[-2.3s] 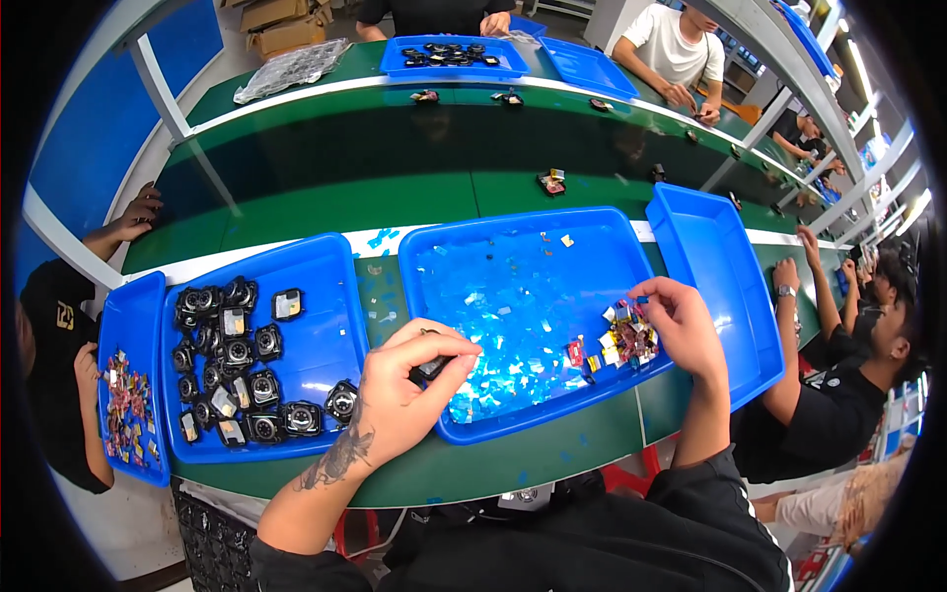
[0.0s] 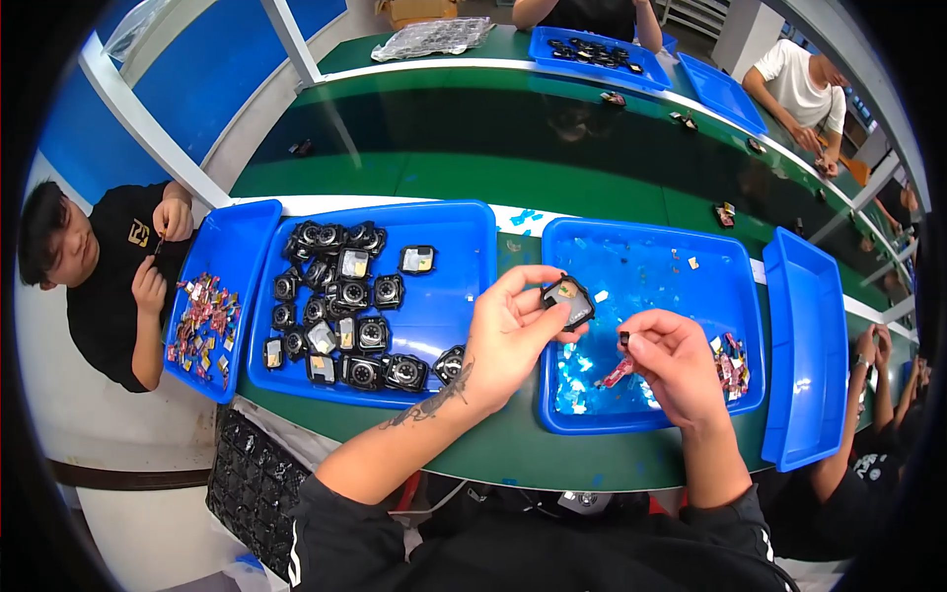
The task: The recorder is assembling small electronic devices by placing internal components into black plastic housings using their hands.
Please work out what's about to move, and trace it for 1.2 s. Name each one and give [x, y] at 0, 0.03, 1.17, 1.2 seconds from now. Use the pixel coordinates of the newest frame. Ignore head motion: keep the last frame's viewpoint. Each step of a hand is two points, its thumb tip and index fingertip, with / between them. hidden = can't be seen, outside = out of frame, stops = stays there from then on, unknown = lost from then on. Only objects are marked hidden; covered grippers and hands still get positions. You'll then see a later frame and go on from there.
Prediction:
black plastic housing: [568, 302] [569, 303] [612, 325] [613, 326]
left hand: [569, 309]/[572, 275] [569, 309]/[572, 275] [596, 359]/[611, 306] [595, 360]/[610, 307]
right hand: [639, 328]/[626, 323] [637, 330]/[625, 326] [615, 345]/[619, 338] [614, 345]/[619, 339]

